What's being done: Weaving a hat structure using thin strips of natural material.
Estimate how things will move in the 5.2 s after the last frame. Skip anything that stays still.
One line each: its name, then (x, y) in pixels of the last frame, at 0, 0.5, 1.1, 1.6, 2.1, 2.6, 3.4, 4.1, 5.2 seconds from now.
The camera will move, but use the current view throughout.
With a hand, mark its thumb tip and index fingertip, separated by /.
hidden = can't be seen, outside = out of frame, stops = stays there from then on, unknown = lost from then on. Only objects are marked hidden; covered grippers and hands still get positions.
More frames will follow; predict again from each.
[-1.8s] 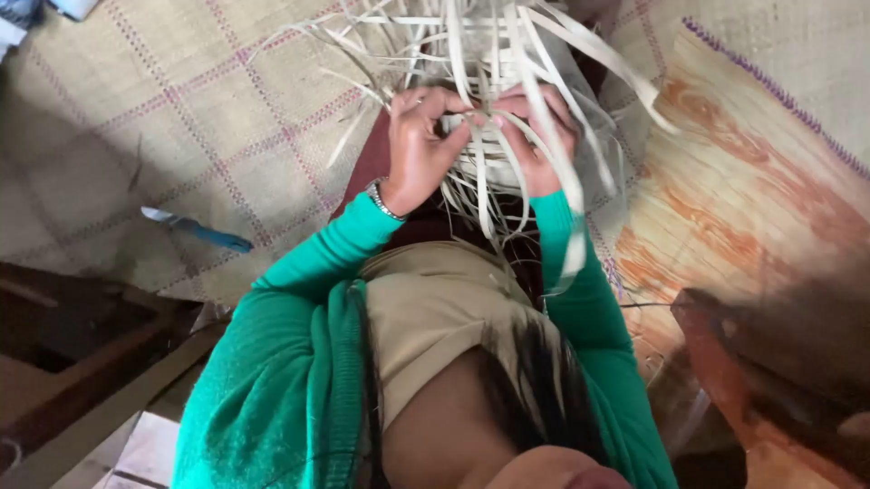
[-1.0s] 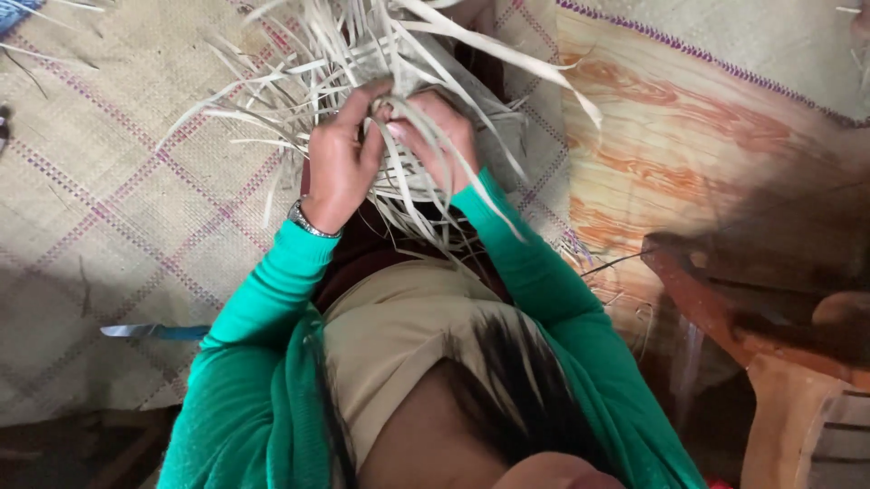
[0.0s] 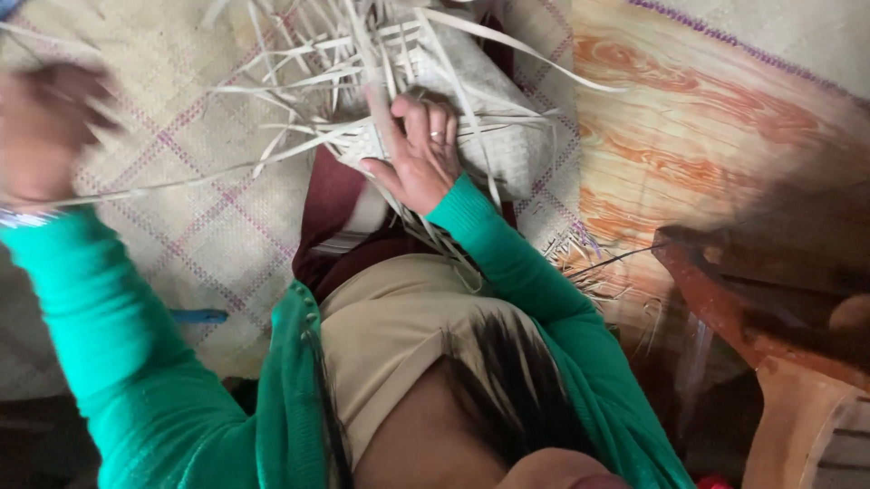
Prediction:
partly woven straw hat with loose strips: (438, 115) (426, 126) (401, 119) (400, 112) (380, 102) (386, 113) (395, 122) (369, 132) (386, 113)
left hand: (215, 171)/(228, 160) (347, 142)/(349, 116) (346, 123)/(347, 95) (357, 142)/(353, 139) (369, 139)/(347, 151) (368, 143)/(342, 156) (386, 133)/(362, 146) (328, 163)/(330, 161) (362, 166)/(371, 159)
right hand: (362, 167)/(372, 95) (364, 182)/(388, 104) (375, 199)/(433, 106) (421, 182)/(481, 110) (420, 165)/(468, 110) (516, 266)/(498, 210) (478, 330)/(493, 334) (404, 168)/(398, 146) (374, 165)/(372, 167)

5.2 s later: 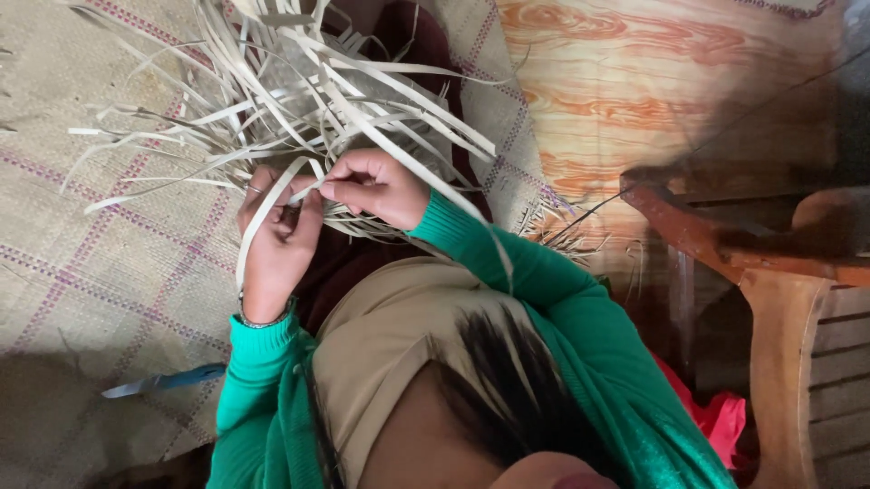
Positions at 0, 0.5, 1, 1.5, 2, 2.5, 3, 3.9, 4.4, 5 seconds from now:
partly woven straw hat with loose strips: (326, 136) (331, 150) (321, 149) (320, 150) (331, 154) (335, 166) (315, 155) (320, 157) (328, 156) (329, 157)
left hand: (316, 195)/(323, 186) (307, 208)/(303, 202) (313, 209)/(306, 202) (305, 212)/(304, 203) (306, 206)/(302, 206) (287, 198)/(290, 197) (299, 204)/(299, 208) (289, 202)/(290, 201) (294, 206)/(293, 194) (296, 202)/(296, 203)
right hand: (328, 191)/(327, 193) (355, 195)/(350, 194) (345, 187)/(334, 189) (336, 187)/(334, 182) (337, 183)/(341, 178) (433, 84)/(427, 74) (316, 187)/(294, 174) (306, 194)/(299, 193) (307, 183)/(296, 186) (289, 199)/(292, 195)

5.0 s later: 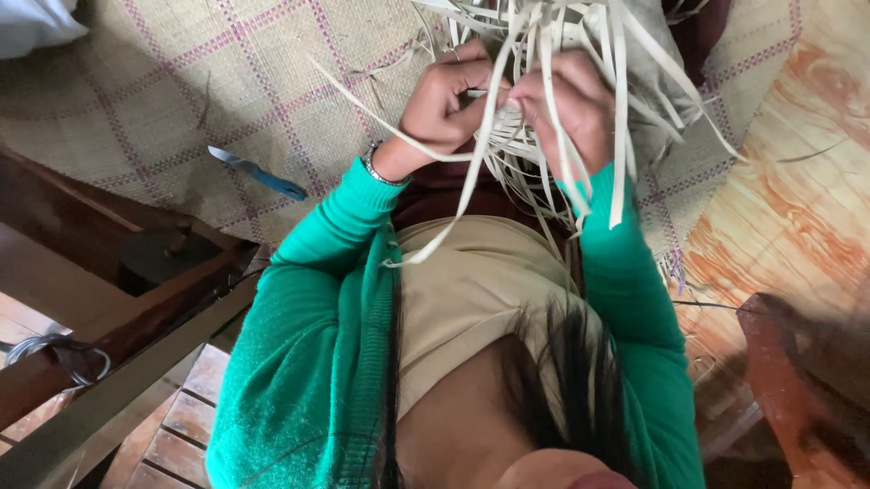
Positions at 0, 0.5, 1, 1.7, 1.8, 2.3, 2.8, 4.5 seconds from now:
left hand: (509, 100)/(506, 101) (513, 98)/(498, 105) (505, 89)/(499, 88) (497, 100)/(503, 93) (497, 92)/(498, 91) (500, 104)/(493, 110) (499, 104)/(492, 105) (517, 119)/(537, 99)
right hand: (507, 93)/(513, 91) (525, 81)/(519, 76) (535, 75)/(526, 63) (529, 69)/(531, 78) (523, 101)/(522, 106) (511, 128)/(536, 115) (511, 135)/(527, 120) (538, 50)/(552, 47)

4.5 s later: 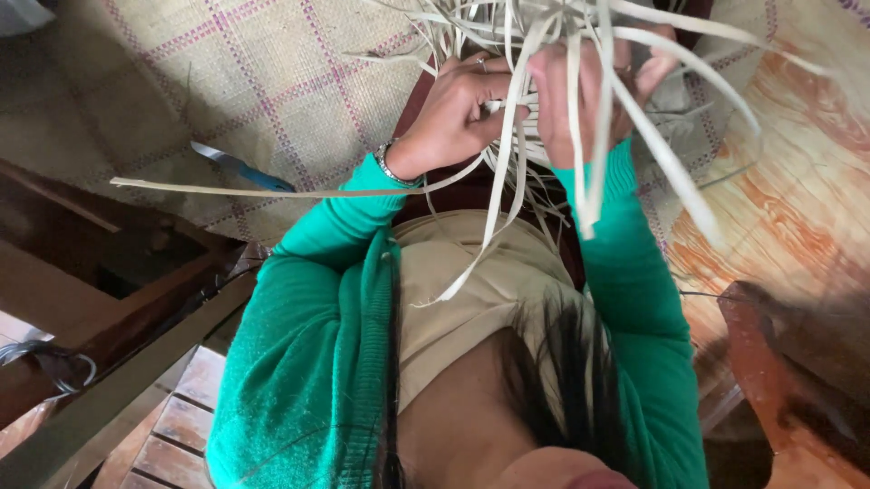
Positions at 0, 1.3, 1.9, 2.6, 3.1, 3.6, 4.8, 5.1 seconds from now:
partly woven straw hat with loose strips: (578, 84) (595, 87) (590, 87) (584, 86) (579, 83) (586, 80) (609, 87) (617, 93)
left hand: (512, 118)/(532, 97) (503, 106)/(510, 104) (503, 111)/(506, 103) (509, 118)/(507, 114) (516, 103)/(511, 98) (526, 104)/(527, 86) (526, 100)/(544, 89) (541, 108)/(549, 99)
right hand: (533, 49)/(547, 46) (524, 152)/(525, 140) (535, 133)/(533, 113) (527, 137)/(526, 132) (536, 85)/(542, 82) (541, 92)/(548, 81) (535, 125)/(542, 127) (558, 125)/(554, 116)

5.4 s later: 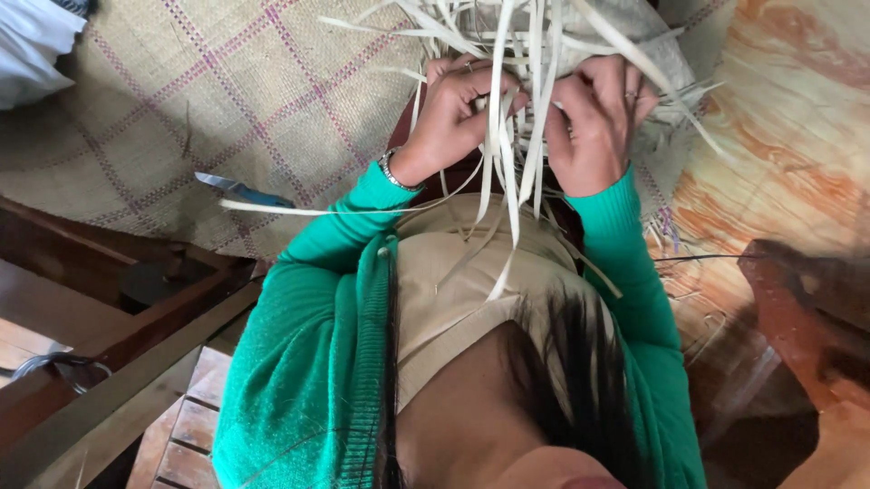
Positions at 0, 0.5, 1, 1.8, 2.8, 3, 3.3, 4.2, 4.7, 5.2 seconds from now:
partly woven straw hat with loose strips: (578, 79) (559, 56) (553, 31) (576, 57) (555, 46) (542, 47) (505, 40) (503, 60) (499, 64) (501, 50)
left hand: (515, 107)/(517, 102) (510, 46)/(496, 64) (518, 5)/outside outside (502, 58)/(482, 83) (487, 62)/(461, 82) (486, 61)/(462, 72) (508, 61)/(472, 13) (497, 71)/(483, 59) (502, 78)/(516, 47)
right hand: (543, 105)/(551, 99) (602, 60)/(619, 35) (455, 122)/(469, 92) (593, 168)/(598, 161) (760, 164)/(782, 158) (624, 124)/(683, 53) (526, 136)/(598, 49) (525, 177)/(508, 151) (536, 86)/(540, 70) (529, 69)/(529, 61)

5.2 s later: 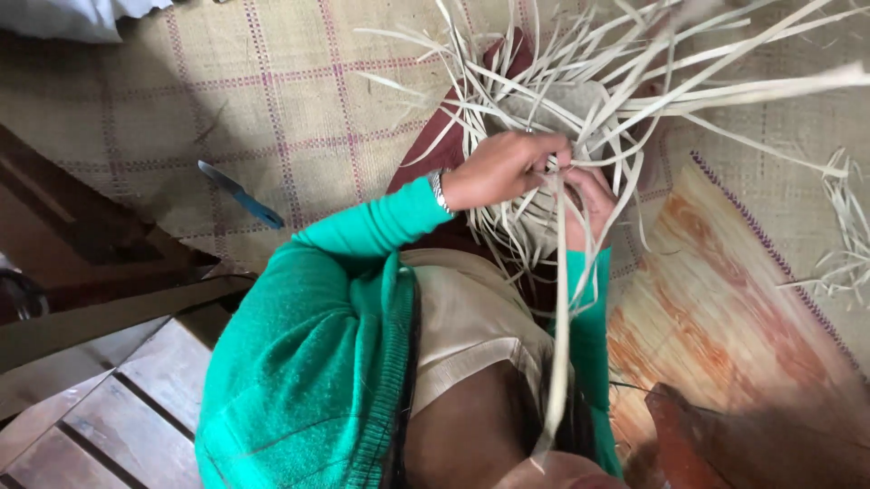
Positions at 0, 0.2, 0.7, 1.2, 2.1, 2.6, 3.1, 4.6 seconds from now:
left hand: (542, 180)/(561, 164) (559, 165)/(555, 157) (568, 160)/(556, 144) (457, 204)/(427, 190) (507, 166)/(511, 165) (530, 162)/(534, 156) (527, 158)/(526, 158) (525, 158)/(511, 154)
right hand: (554, 184)/(558, 178) (557, 181)/(562, 178) (577, 136)/(582, 113) (551, 189)/(556, 174) (522, 206)/(561, 194) (502, 217)/(580, 176) (547, 233)/(613, 194) (600, 195)/(598, 192)

